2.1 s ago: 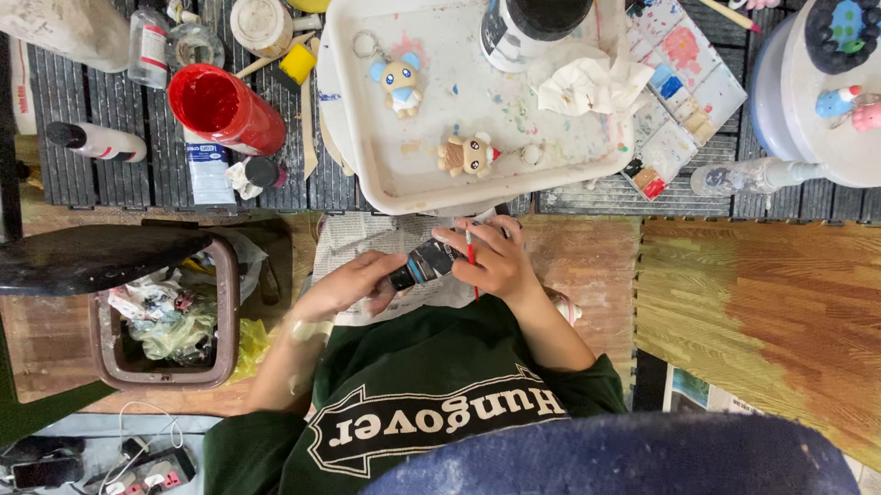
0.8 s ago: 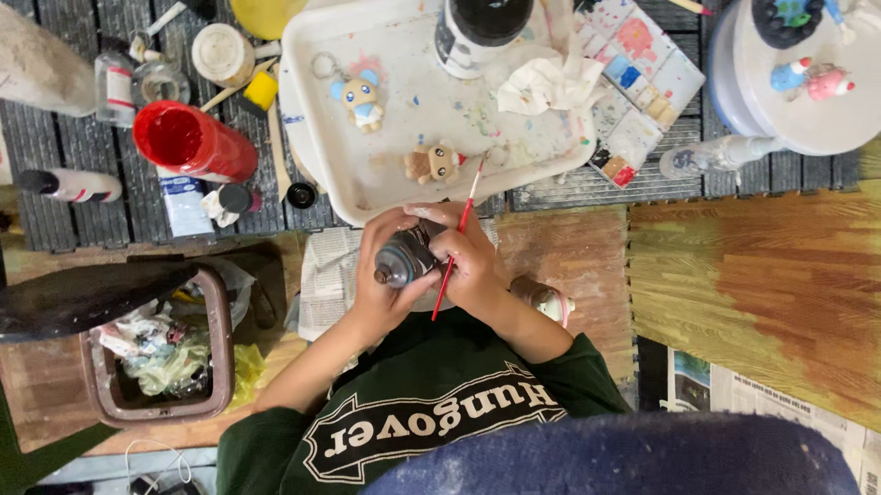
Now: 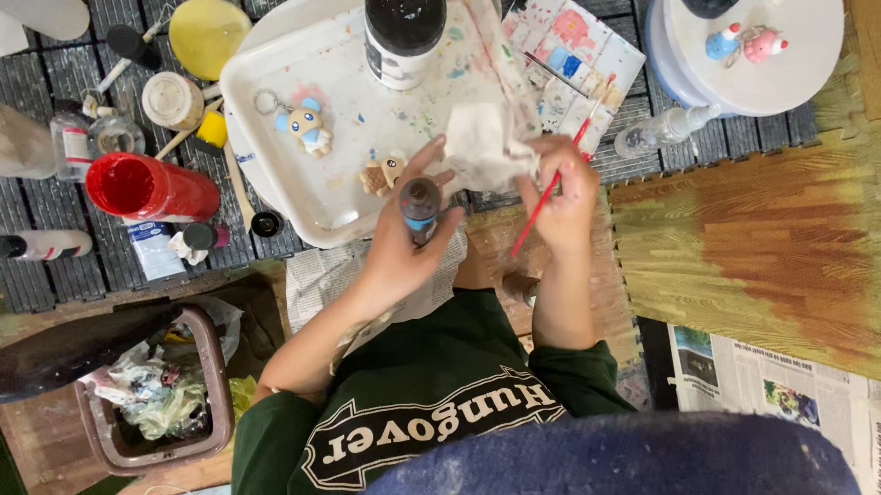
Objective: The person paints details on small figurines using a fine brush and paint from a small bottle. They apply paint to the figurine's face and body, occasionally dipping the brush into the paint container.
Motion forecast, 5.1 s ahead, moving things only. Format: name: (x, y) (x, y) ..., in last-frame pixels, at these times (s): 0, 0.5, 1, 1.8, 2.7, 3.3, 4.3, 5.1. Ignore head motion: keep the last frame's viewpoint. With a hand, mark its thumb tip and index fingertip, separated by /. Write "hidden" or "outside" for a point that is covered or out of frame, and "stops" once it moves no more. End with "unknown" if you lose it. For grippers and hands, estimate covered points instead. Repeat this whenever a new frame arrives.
dark paint tube with blue band: (420, 209) (432, 212) (412, 231) (417, 212) (355, 251) (347, 252) (353, 248) (351, 260)
fine red paintbrush: (553, 182) (588, 230) (546, 233) (530, 224) (510, 215) (488, 237) (496, 230) (520, 122)
crumpled white tissue: (486, 144) (492, 196) (482, 213) (484, 201) (485, 59) stops
left hand: (455, 220)/(446, 168) (465, 209)/(455, 191) (471, 220)/(437, 212) (475, 212)/(444, 203) (382, 271)/(349, 226) (380, 268)/(333, 230) (381, 266)/(337, 227) (385, 275)/(345, 237)
right hand: (520, 174)/(548, 180) (606, 209)/(582, 210) (567, 210)/(547, 220) (491, 233)/(516, 228) (525, 212)/(505, 204) (479, 237)/(475, 223) (493, 224)/(483, 216) (479, 133)/(478, 132)

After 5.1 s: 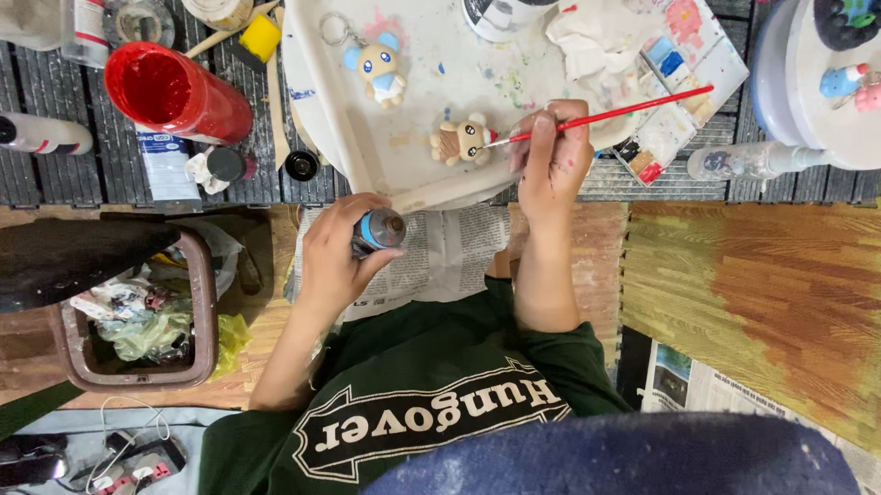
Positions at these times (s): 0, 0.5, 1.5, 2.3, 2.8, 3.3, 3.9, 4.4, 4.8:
dark paint tube with blue band: (377, 231) (377, 227) (378, 229) (376, 225) (349, 220) outside outside outside (260, 152)
fine red paintbrush: (595, 117) (594, 114) (595, 114) (690, 128) (772, 87) outside outside (630, 20) (613, 150)
crumpled white tissue: (599, 34) (599, 34) (599, 34) (706, 98) outside outside outside outside outside
white jar with black lid: (505, 14) (505, 14) (505, 14) (505, 14) (505, 14) outside outside outside outside
left hand: (409, 253)/(377, 205) (409, 248)/(377, 202) (410, 252)/(380, 201) (408, 248)/(377, 201) (376, 230)/(355, 188) outside outside outside (321, 172)/(313, 148)
right hand: (546, 119)/(543, 116) (545, 116)/(541, 113) (539, 116)/(537, 114) (681, 115)/(728, 92) (731, 19)/outside outside outside outside (582, 122)/(561, 124)

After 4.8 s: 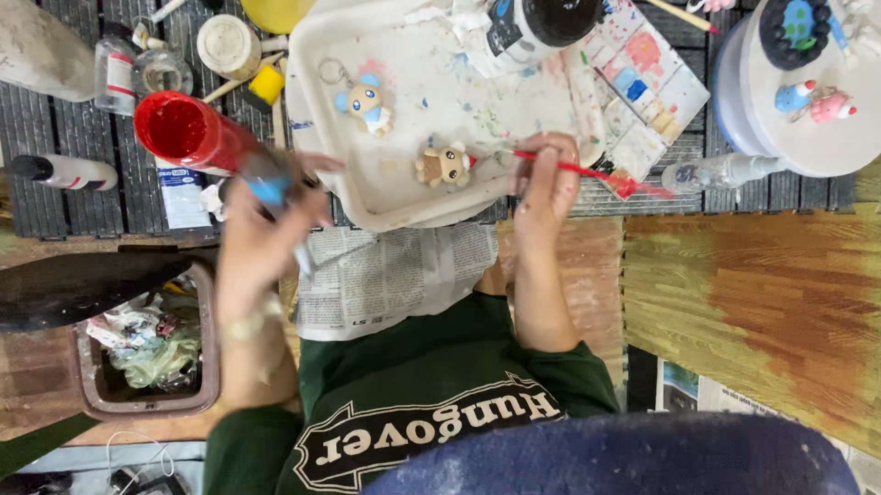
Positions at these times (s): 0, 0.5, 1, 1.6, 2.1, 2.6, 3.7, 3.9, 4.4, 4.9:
dark paint tube with blue band: (270, 186) (345, 259) (345, 259) (346, 261) (346, 260) (347, 260) (350, 233) stops
fine red paintbrush: (581, 170) (561, 147) (563, 126) (558, 121) (565, 122) (566, 123) (551, 110) (544, 111) (560, 117) (563, 119)
left hand: (323, 200)/(316, 180) (380, 250)/(350, 238) (384, 251)/(354, 240) (385, 252)/(355, 240) (386, 251)/(355, 240) (386, 251)/(356, 240) (384, 228)/(366, 210) stops
right hand: (551, 147)/(534, 151) (522, 141)/(511, 150) (519, 129)/(510, 141) (517, 123)/(507, 135) (521, 125)/(512, 139) (521, 127)/(511, 137) (500, 132)/(498, 143) (499, 132)/(495, 143) (499, 138)/(496, 147) (506, 139)/(500, 148)

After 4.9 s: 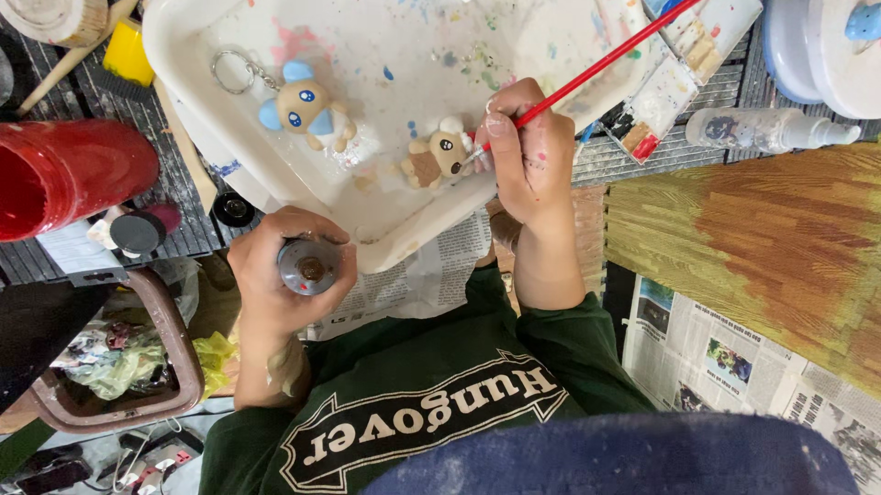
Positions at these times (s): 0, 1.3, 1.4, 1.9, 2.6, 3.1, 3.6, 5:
fine red paintbrush: (578, 80) (570, 81) (570, 81) (570, 82) (574, 82) (576, 87) (579, 87) (596, 89)

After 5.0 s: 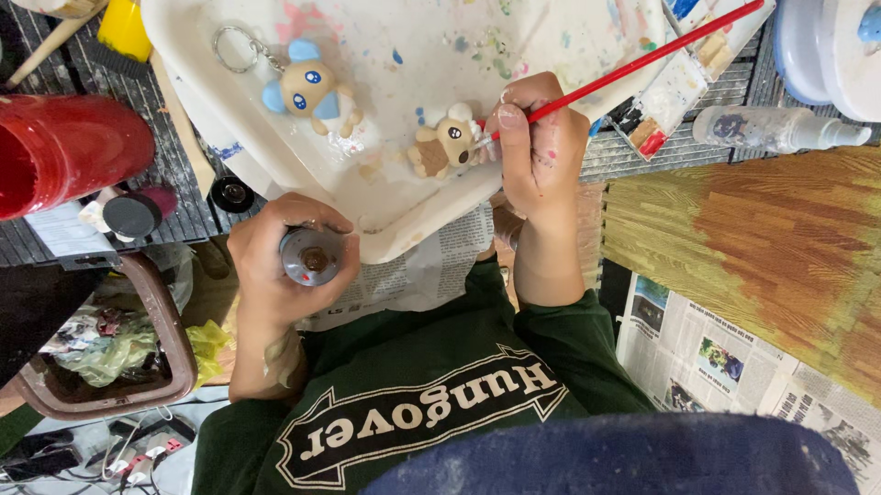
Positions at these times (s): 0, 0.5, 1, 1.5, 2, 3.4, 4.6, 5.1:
dark paint tube with blue band: (311, 254) (313, 255) (311, 248) (311, 244) (299, 262) (345, 259) (325, 248) (326, 248)
fine red paintbrush: (614, 76) (614, 76) (611, 69) (578, 66) (659, 160) (517, 239) (609, 41) (598, 78)
left hand: (356, 233)/(329, 219) (357, 235)/(329, 222) (356, 228)/(326, 217) (354, 226)/(323, 212) (346, 240)/(302, 236) (356, 258)/(326, 229) (365, 243)/(336, 215) (366, 242)/(338, 217)
right hand: (513, 103)/(506, 109) (514, 103)/(507, 109) (519, 91)/(512, 98) (522, 78)/(511, 89) (633, 128)/(639, 120) (457, 242)/(448, 229) (509, 59)/(511, 61) (504, 84)/(496, 83)

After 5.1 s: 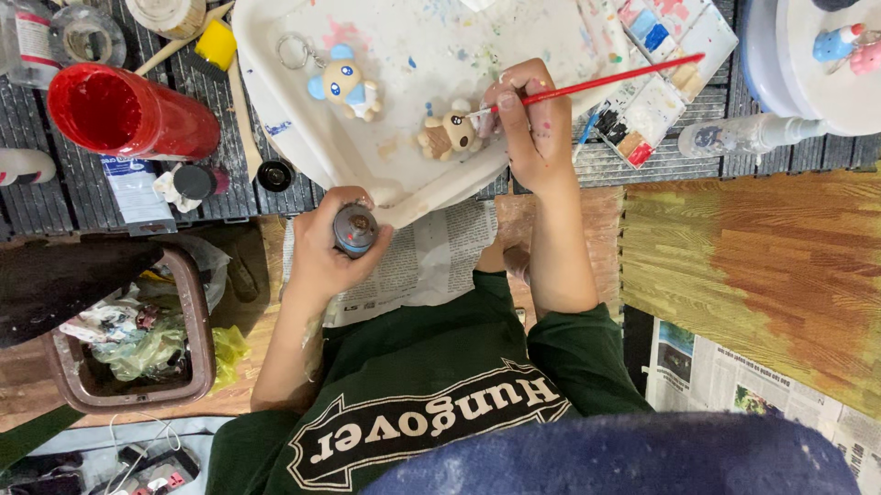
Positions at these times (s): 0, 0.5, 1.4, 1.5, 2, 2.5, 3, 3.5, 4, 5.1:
fine red paintbrush: (584, 85) (579, 83) (576, 84) (576, 83) (578, 84) (583, 82) (530, 56) (526, 56) (529, 59) (563, 54)
right hand: (508, 91)/(502, 93) (498, 92)/(496, 91) (494, 96)/(493, 95) (495, 96)/(493, 96) (497, 95)/(495, 96) (504, 92)/(499, 94) (492, 63)/(493, 75) (489, 63)/(490, 78) (495, 61)/(496, 74) (531, 52)/(527, 67)

